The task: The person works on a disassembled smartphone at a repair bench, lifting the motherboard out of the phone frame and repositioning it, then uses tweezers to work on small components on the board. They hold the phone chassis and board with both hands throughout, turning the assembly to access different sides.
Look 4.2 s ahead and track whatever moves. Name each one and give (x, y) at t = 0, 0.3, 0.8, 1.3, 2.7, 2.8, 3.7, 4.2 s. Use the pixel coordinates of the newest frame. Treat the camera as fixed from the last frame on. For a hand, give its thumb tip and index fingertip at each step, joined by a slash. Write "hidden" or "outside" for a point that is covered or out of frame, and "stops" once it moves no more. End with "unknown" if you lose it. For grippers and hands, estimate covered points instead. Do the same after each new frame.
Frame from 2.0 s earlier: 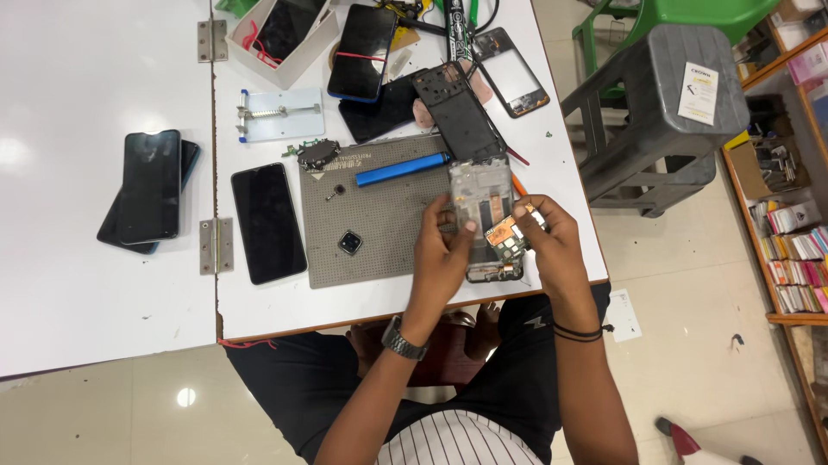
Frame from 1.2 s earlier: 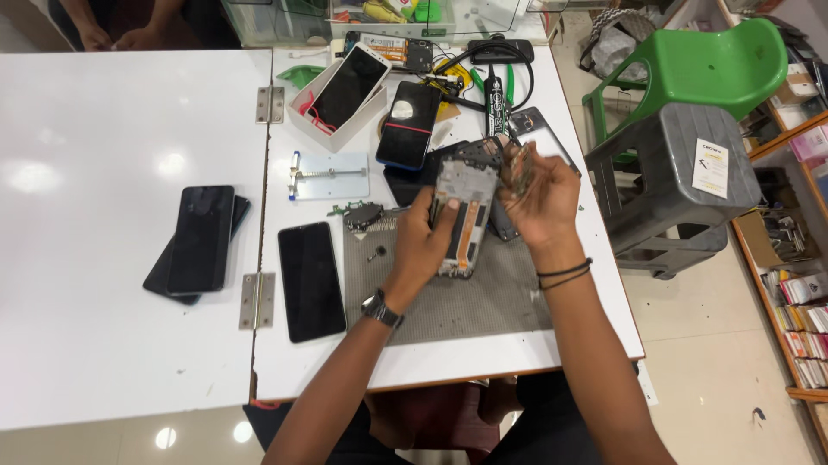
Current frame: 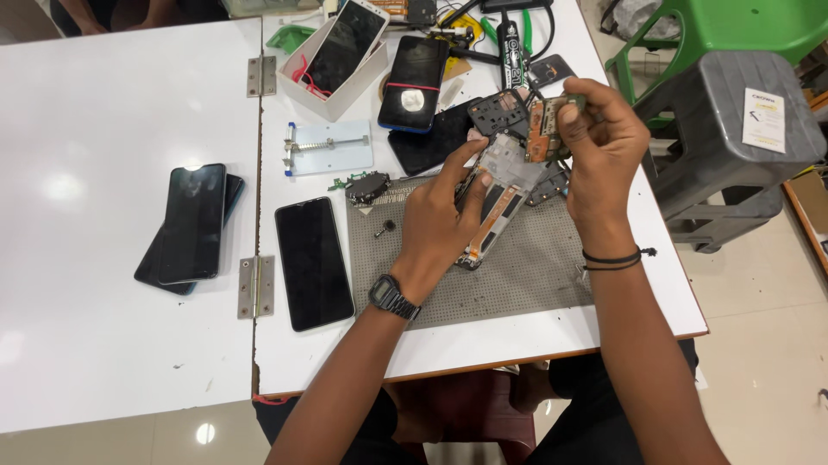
grey smartphone chassis frame: (498, 201) (498, 200) (485, 189) (482, 189) (461, 181) (464, 181) (469, 186) (481, 190)
green motherboard with copper shield: (552, 128) (563, 103) (546, 107) (520, 109) (596, 108) (584, 112) (514, 129) (521, 119)
left hand: (489, 177)/(481, 139) (485, 177)/(475, 144) (474, 169)/(462, 153) (471, 167)/(466, 163) (454, 157)/(453, 167) (460, 158)/(457, 166) (483, 169)/(468, 173) (493, 175)/(465, 196)
right hand: (562, 108)/(570, 83) (579, 101)/(594, 70) (575, 111)/(582, 100) (552, 113)/(564, 94) (575, 128)/(574, 120) (556, 132)/(572, 126) (537, 130)/(547, 123) (549, 123)/(559, 112)

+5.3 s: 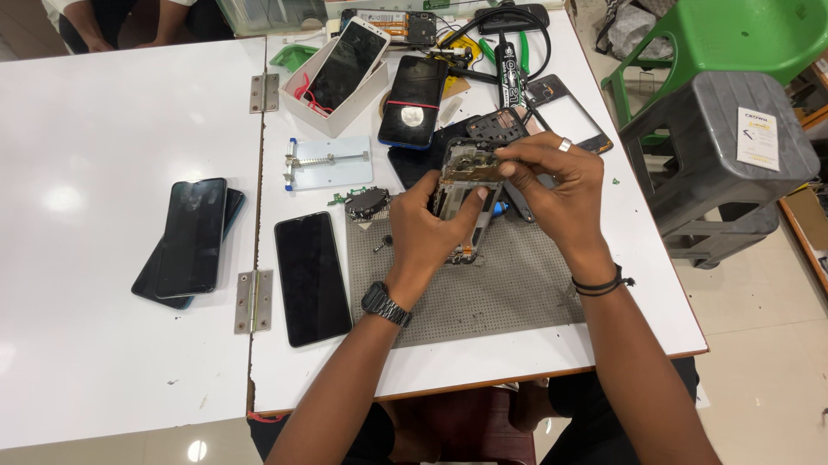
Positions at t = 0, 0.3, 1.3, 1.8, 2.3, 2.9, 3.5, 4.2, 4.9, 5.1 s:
grey smartphone chassis frame: (468, 204) (467, 205) (471, 204) (468, 216) (476, 218) (483, 223) (472, 214) (459, 214) stops
green motherboard with copper shield: (472, 164) (472, 165) (477, 165) (474, 180) (483, 188) (491, 185) (476, 173) (463, 175) (461, 180) (460, 182)
left hand: (484, 191)/(463, 188) (483, 193)/(463, 188) (475, 180)/(465, 198) (468, 177)/(469, 181) (481, 187)/(466, 193) (481, 196)/(479, 186) (461, 180)/(470, 178) (427, 166)/(446, 167) (415, 175)/(450, 167) (427, 172)/(452, 167)
right hand: (503, 165)/(502, 149) (501, 163)/(500, 148) (498, 160)/(502, 137) (493, 172)/(492, 155) (493, 182)/(493, 164) (499, 177)/(497, 161) (484, 176)/(500, 142) (466, 192)/(490, 146) (460, 212)/(479, 152) (463, 212)/(473, 153)

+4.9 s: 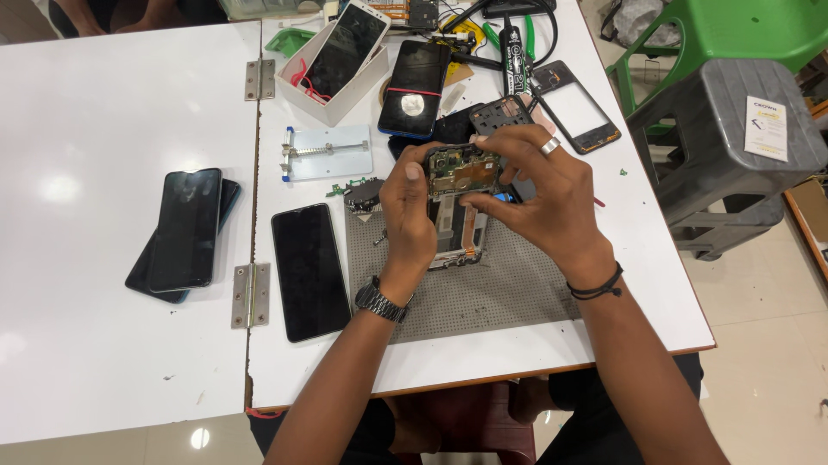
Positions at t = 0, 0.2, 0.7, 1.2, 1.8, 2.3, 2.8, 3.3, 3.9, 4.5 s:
grey smartphone chassis frame: (459, 207) (458, 208) (466, 209) (470, 212) stops
green motherboard with copper shield: (462, 171) (461, 173) (467, 176) (474, 178) (479, 182) stops
left hand: (414, 166)/(450, 157) (427, 162)/(452, 157) (436, 167)/(460, 167) (441, 171)/(461, 177) (444, 174)/(464, 182) (445, 175)/(462, 186) (438, 175)/(464, 185) (447, 177)/(464, 185) (445, 183)/(464, 191) (458, 185)/(467, 187)
right hand: (461, 204)/(481, 142) (464, 204)/(475, 143) (471, 188)/(490, 164) (497, 166)/(511, 170) (492, 183)/(520, 190) (491, 179)/(519, 183) (490, 182)/(516, 184) (487, 183)/(511, 189) (490, 182)/(516, 190) (486, 182)/(509, 193)

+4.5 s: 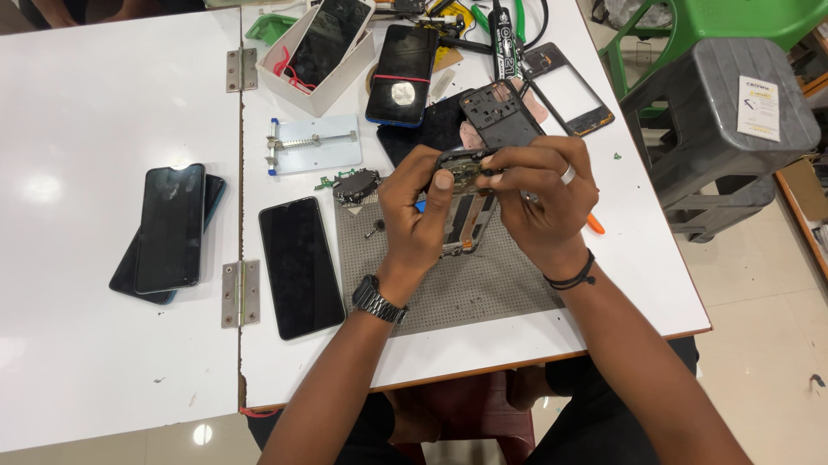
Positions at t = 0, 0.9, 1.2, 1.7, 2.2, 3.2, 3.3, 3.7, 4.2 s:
grey smartphone chassis frame: (463, 203) (458, 200) (458, 201) (470, 201) (475, 197) (481, 177) (482, 179) (477, 179) (452, 173)
green motherboard with copper shield: (467, 173) (457, 160) (458, 162) (465, 162) (474, 156) (483, 142) (484, 142) (480, 143) (460, 158)
left hand: (448, 172)/(457, 174) (421, 156)/(431, 182) (426, 157)/(433, 182) (430, 157)/(446, 152) (427, 163)/(451, 144) (448, 157)/(449, 134) (447, 156)/(449, 133) (444, 156)/(450, 133) (413, 142)/(415, 121)
right hand: (477, 169)/(501, 180) (479, 167)/(476, 136) (480, 159)/(475, 141) (491, 154)/(482, 139) (504, 145)/(493, 130) (487, 140)/(520, 91) (487, 141)/(517, 97) (488, 142)/(519, 108) (481, 169)/(499, 168)

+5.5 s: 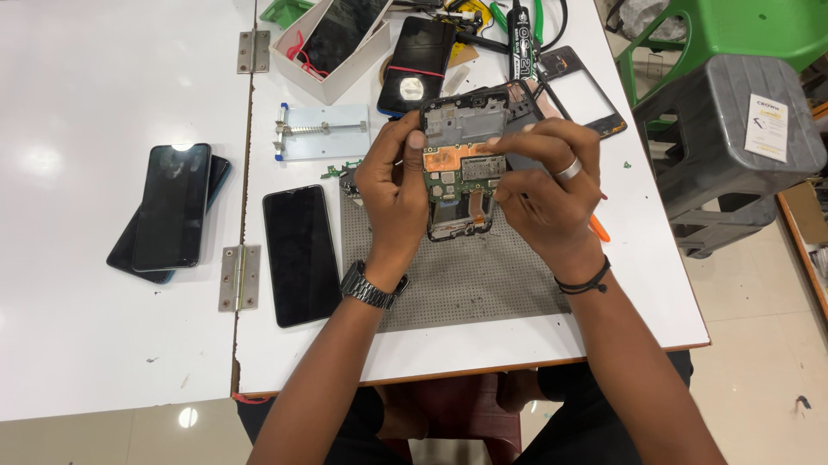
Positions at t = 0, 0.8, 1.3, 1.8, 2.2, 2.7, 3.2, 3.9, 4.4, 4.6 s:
grey smartphone chassis frame: (462, 168) (464, 177) (475, 179) (481, 180) (480, 184) (480, 186) (482, 189) (482, 190) (482, 184) (486, 176)
green motherboard with copper shield: (464, 169) (501, 130) (492, 146) (494, 142) (492, 142) (493, 142) (492, 145) (492, 147) stops
left hand: (420, 136)/(423, 115) (433, 141)/(437, 122) (442, 143)/(447, 124) (450, 146)/(455, 127) (453, 148)/(458, 128) (456, 150)/(459, 128) (453, 151)/(455, 132) (455, 154)/(457, 136) (461, 164)/(459, 142) (479, 170)/(458, 142)
right hand: (492, 174)/(509, 188) (524, 131)/(550, 116) (516, 145)/(544, 123) (514, 140)/(539, 116) (511, 139)/(538, 113) (510, 134)/(533, 113) (507, 135)/(532, 112) (508, 138)/(533, 117) (508, 144)/(535, 122) (507, 150)/(540, 129)

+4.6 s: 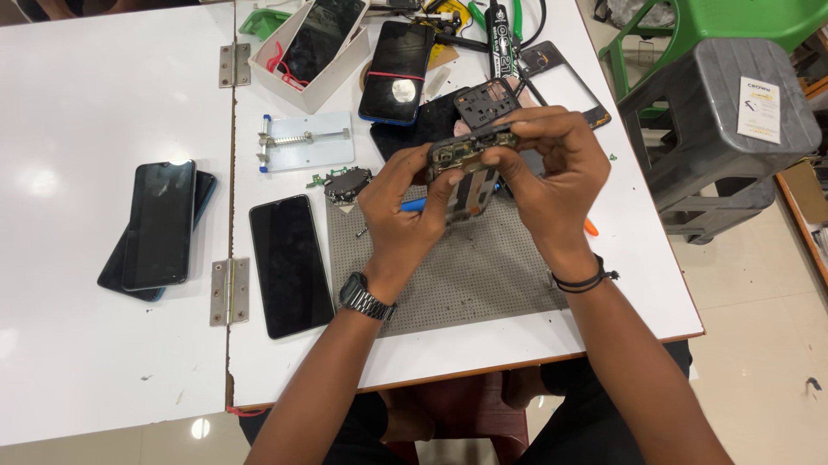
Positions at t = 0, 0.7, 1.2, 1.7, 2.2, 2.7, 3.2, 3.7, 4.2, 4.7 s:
grey smartphone chassis frame: (468, 177) (468, 163) (470, 165) (473, 178) (470, 201) (459, 206) stops
green motherboard with copper shield: (470, 152) hidden hidden (477, 165) (474, 171) (460, 164) stops
left hand: (460, 171)/(439, 144) (437, 183)/(445, 172) (442, 176)/(438, 155) (460, 174)/(445, 145) (471, 179)/(455, 145) (461, 165)/(447, 143) (457, 167)/(446, 146) (437, 168)/(436, 159) (436, 164)/(436, 151) (442, 170)/(440, 151)
right hand: (488, 149)/(519, 127) (486, 200)/(536, 190) (485, 187)/(528, 179) (497, 166)/(547, 137) (494, 164)/(532, 143) (490, 150)/(484, 131) (490, 152)/(487, 131) stops

